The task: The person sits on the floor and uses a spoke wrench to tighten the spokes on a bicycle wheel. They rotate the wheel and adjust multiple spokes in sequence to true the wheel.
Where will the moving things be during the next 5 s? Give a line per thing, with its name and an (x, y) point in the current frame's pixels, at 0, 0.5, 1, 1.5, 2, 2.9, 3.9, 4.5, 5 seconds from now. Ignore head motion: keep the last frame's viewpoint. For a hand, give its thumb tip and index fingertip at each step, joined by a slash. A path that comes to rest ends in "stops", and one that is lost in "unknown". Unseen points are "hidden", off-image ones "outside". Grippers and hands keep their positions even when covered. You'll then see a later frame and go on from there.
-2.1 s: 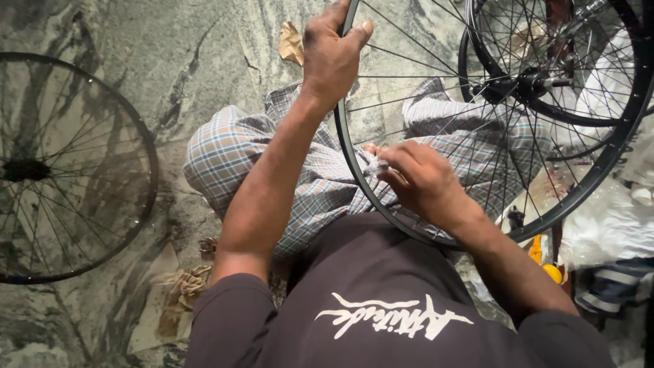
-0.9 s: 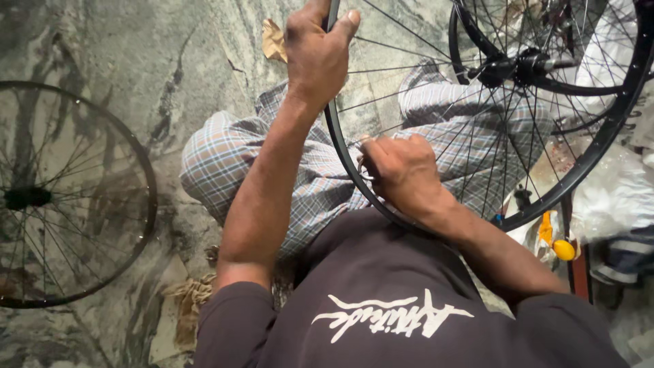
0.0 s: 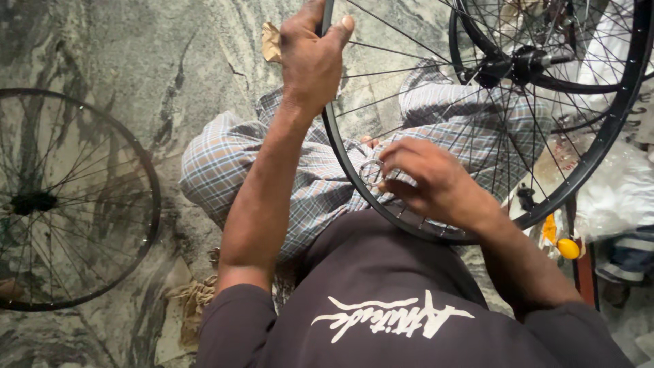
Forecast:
black spoked bicycle wheel: (511, 65) (506, 76) (504, 71) (504, 67) (504, 67) (509, 69) (516, 69) (525, 74) (509, 86)
small metal ring spoke wrench: (372, 173) (370, 177) (370, 170) (377, 168) (376, 168) (385, 164) (372, 171) (355, 147) (360, 171)
left hand: (349, 22)/(342, 0) (349, 21)/(341, 3) (350, 17)/outside (363, 13)/outside (365, 15)/(355, 5) (362, 17)/outside (357, 23)/outside (361, 23)/outside (354, 23)/outside
right hand: (376, 184)/(371, 166) (382, 188)/(374, 171) (376, 182)/(382, 170) (380, 180)/(386, 168) (379, 178)/(385, 168) (393, 171)/(388, 161) (380, 187)/(379, 176) (363, 153)/(352, 141) (369, 173)/(359, 156)

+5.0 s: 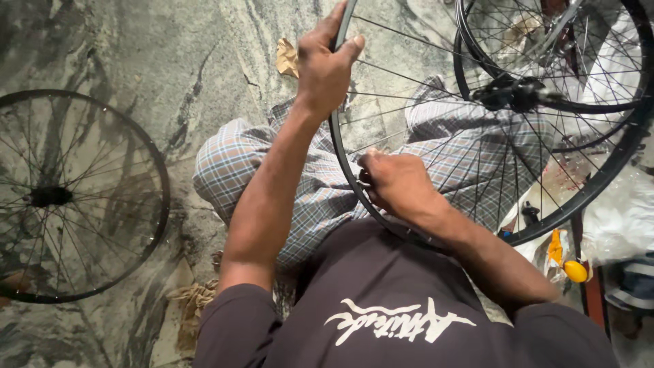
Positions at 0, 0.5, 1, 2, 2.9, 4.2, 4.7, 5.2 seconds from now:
left hand: (361, 32)/outside (362, 36)/outside (360, 40)/outside (365, 35)/(359, 11) (363, 30)/(357, 17) (364, 30)/(363, 12) (363, 22)/(364, 18) (355, 25)/(352, 8)
right hand: (372, 177)/(363, 160) (377, 184)/(366, 166) (376, 187)/(370, 170) (378, 191)/(367, 172) (378, 182)/(368, 160) (373, 176)/(380, 161) (379, 181)/(374, 169) (378, 194)/(371, 174)

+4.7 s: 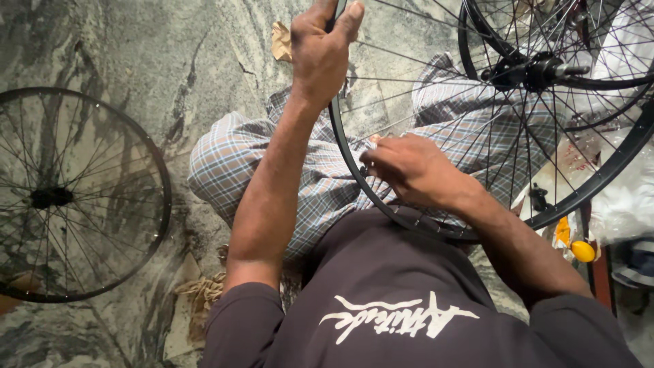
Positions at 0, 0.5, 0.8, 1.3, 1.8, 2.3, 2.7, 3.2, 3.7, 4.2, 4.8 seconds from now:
black spoked bicycle wheel: (525, 73) (525, 77) (526, 75) (525, 81) (514, 77) (515, 79) (518, 77) (518, 83) (544, 92) (546, 89) (540, 87)
small metal ring spoke wrench: (368, 168) (373, 175) (366, 172) (374, 130) (353, 155) (359, 155) (363, 157) (357, 158) (363, 160) (373, 158) (369, 158)
left hand: (358, 6)/(360, 2) (349, 10)/outside (359, 16)/outside (365, 22)/outside (350, 10)/outside (363, 21)/outside (364, 24)/outside (362, 28)/outside (367, 30)/outside (348, 23)/outside (373, 22)/outside
right hand: (377, 175)/(372, 162) (377, 189)/(369, 168) (378, 178)/(368, 162) (375, 150)/(378, 143) (369, 167)/(363, 157) (366, 162)/(366, 152) (362, 166)/(363, 150) (370, 159)/(362, 146) (373, 167)/(365, 149) (382, 165)/(378, 152) (371, 164)/(362, 143)

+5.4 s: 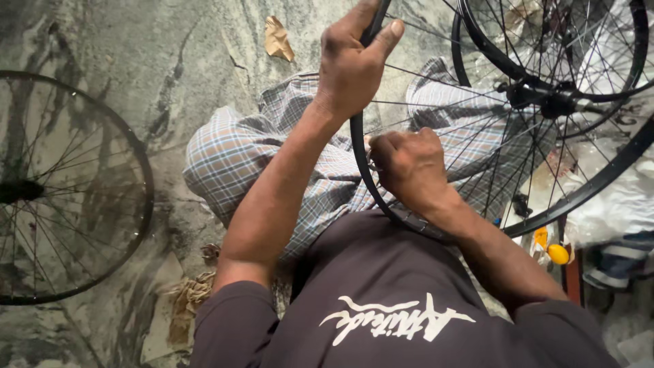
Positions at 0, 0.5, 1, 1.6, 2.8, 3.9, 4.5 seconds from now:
small metal ring spoke wrench: (373, 162) (382, 168) (377, 164) (382, 160) (382, 166) (377, 174) (363, 152)
left hand: (400, 25)/outside (392, 26)/outside (387, 31)/outside (392, 30)/outside (392, 37)/outside (384, 43)/outside (364, 24)/outside
right hand: (384, 162)/(382, 149) (379, 176)/(375, 160) (384, 183)/(390, 173) (381, 169)/(387, 156) (388, 186)/(389, 170) (386, 195)/(384, 183) (372, 165)/(370, 155)

